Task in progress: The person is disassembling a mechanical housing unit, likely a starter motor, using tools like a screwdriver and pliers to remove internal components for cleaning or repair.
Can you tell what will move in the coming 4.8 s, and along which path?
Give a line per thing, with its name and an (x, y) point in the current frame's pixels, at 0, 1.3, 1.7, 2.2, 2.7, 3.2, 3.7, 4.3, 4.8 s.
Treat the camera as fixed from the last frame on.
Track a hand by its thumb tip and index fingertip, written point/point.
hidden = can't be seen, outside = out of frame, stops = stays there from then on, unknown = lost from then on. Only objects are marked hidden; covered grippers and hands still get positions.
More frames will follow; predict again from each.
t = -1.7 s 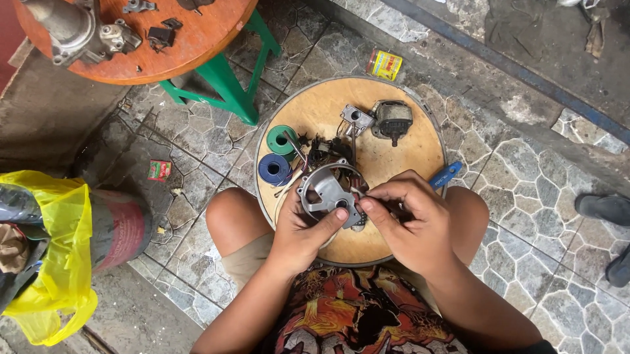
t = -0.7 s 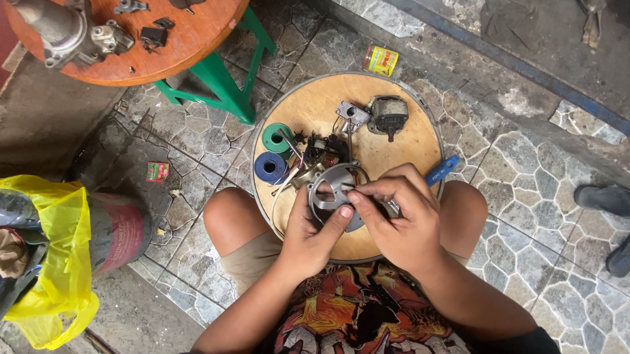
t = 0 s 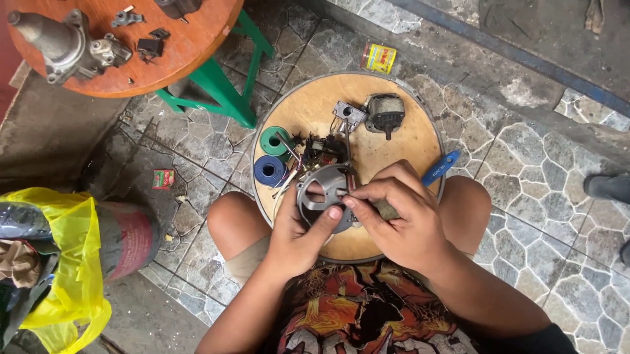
silver metal motor end housing: (327, 198) (332, 207) (329, 207) (332, 212) (328, 206) (333, 200) (332, 201) (332, 198) (319, 197)
small piece of reddish sandpaper: (342, 193) hidden hidden hidden (365, 180) (337, 199) (335, 204) (333, 209) (378, 175)
left hand: (334, 209)/(326, 192) (344, 223)/(337, 196) (342, 223)/(332, 198) (345, 229)/(335, 204) (332, 222)/(327, 194) (344, 222)/(333, 199) (345, 220)/(333, 199) (346, 222)/(333, 200) (321, 219)/(311, 199)
right hand: (349, 194)/(353, 195) (355, 202)/(355, 199) (356, 199)/(356, 197) (356, 201)/(357, 197) (376, 185)/(381, 182) (348, 196)/(351, 195) (358, 199)/(357, 199) (345, 210)/(343, 208) (387, 177)/(396, 175)

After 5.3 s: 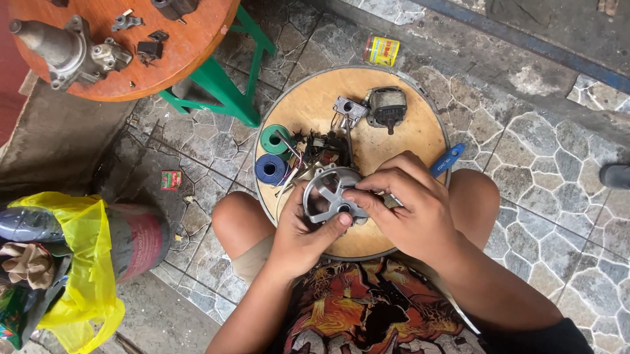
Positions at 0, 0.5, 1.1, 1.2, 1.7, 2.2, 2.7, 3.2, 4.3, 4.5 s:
silver metal motor end housing: (333, 197) (336, 197) (336, 201) (337, 200) (338, 205) (336, 206) (337, 208) (337, 213) (328, 201) (332, 202)
left hand: (345, 214)/(333, 190) (359, 217)/(341, 195) (359, 224)/(340, 203) (358, 224)/(339, 205) (362, 227)/(344, 206) (357, 224)/(338, 201) (354, 228)/(336, 208) (351, 235)/(334, 215) (331, 220)/(318, 201) (350, 220)/(335, 198)
right hand: (350, 188)/(358, 185) (334, 201)/(344, 196) (342, 204)/(350, 201) (343, 205)/(351, 200) (349, 209)/(358, 204) (351, 212)/(361, 208) (352, 211)/(362, 207) (351, 213)/(359, 208) (344, 201)/(353, 198) (339, 209)/(347, 204)

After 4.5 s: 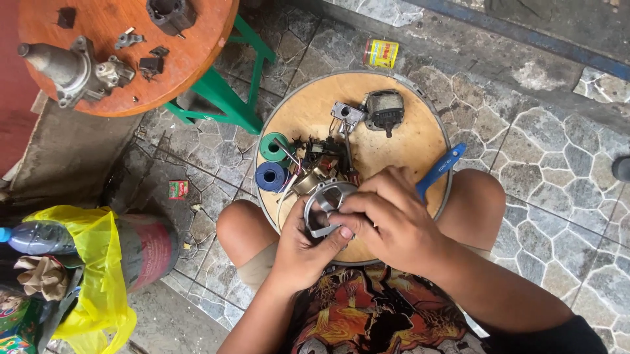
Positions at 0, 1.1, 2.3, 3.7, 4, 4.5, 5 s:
silver metal motor end housing: (331, 207) (328, 202) (321, 204) (331, 194) (329, 196) (326, 196) (327, 201)
left hand: (349, 226)/(333, 203) (341, 221)/(326, 204) (339, 220)/(314, 216) (339, 213)/(316, 204) (340, 216)/(318, 202) (342, 215)/(315, 199) (331, 218)/(311, 206)
right hand: (335, 215)/(342, 210) (352, 219)/(362, 207) (370, 204)/(381, 199) (350, 195)/(364, 195) (361, 189)/(371, 188) (362, 180)/(372, 178) (365, 180)/(376, 178)

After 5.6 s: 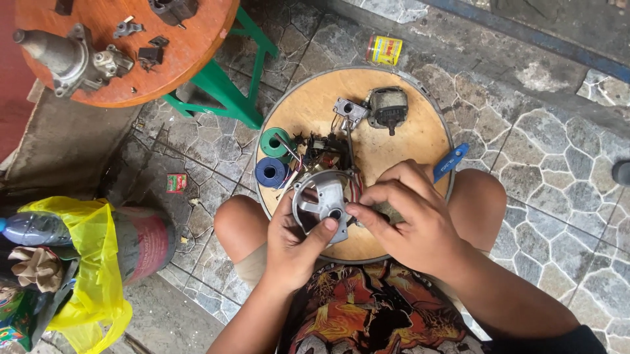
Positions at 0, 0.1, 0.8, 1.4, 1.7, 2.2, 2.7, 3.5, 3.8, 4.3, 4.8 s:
silver metal motor end housing: (323, 204) (324, 203) (331, 206) (330, 211) (336, 220) (341, 235) (340, 231) (332, 219) stops
small piece of reddish sandpaper: (346, 206) (349, 203) (358, 191) (366, 181) (365, 208) (350, 213) (352, 211) (345, 203) (349, 205) (349, 205) (355, 198)
left hand: (332, 222)/(321, 195) (331, 222)/(322, 193) (343, 226)/(335, 191) (327, 203)/(324, 200) (335, 204)/(330, 206) (340, 213)/(345, 201) (344, 216)/(343, 209) (337, 206)/(335, 203) (334, 206)/(333, 201) (336, 212)/(333, 204) (337, 215)/(334, 208)
right hand: (353, 205)/(363, 206) (345, 203)/(355, 202) (354, 211)/(366, 195) (372, 194)/(371, 168) (368, 203)/(369, 195) (365, 208)/(356, 210) (369, 205)/(353, 196) (357, 209)/(354, 203) (356, 215)/(361, 206) (360, 215)/(363, 211) (364, 211)/(362, 209)

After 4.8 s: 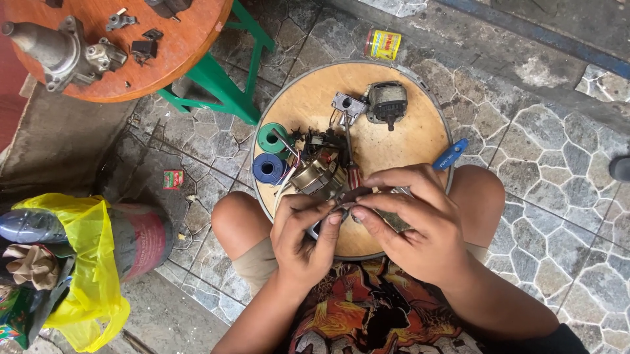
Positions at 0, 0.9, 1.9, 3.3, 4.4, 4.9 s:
silver metal motor end housing: (327, 218) (331, 225) (336, 227) stops
left hand: (334, 212)/(331, 205) (338, 223)/(331, 213) (346, 217)/(339, 215) (338, 214)/(334, 212) (344, 218)/(336, 218) (340, 216)/(337, 216)
right hand: (361, 208)/(360, 206) (353, 218)/(356, 204) (356, 213)/(359, 197) (354, 208)/(362, 201) (354, 212)/(360, 182) (354, 211)/(374, 180)

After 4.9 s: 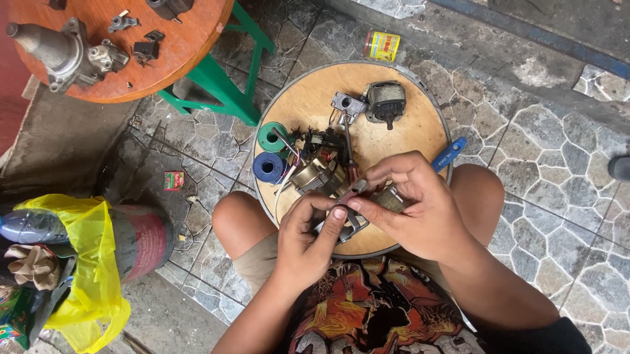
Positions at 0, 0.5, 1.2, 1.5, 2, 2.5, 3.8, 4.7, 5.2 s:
silver metal motor end housing: (338, 222) (338, 220) (335, 223) (335, 223) (335, 224) (334, 224) (329, 204) stops
small piece of reddish sandpaper: (353, 191) (349, 192) (354, 207) (354, 206) (356, 202) (352, 204) (377, 169) (351, 195) (353, 193)
left hand: (341, 211)/(338, 212) (339, 211)/(333, 215) (346, 218)/(336, 218) (349, 220)/(337, 220) (349, 216)/(339, 222) (339, 211)/(340, 219) (293, 183)/(313, 171) (306, 202)/(310, 172) (308, 196)/(305, 167)
right hand: (355, 206)/(374, 175) (352, 209)/(355, 198) (359, 220)/(358, 203) (359, 219)/(373, 208) (359, 212)/(372, 196) (348, 222)/(352, 188) (369, 189)/(371, 171) (353, 198)/(347, 189) (361, 195)/(354, 183)

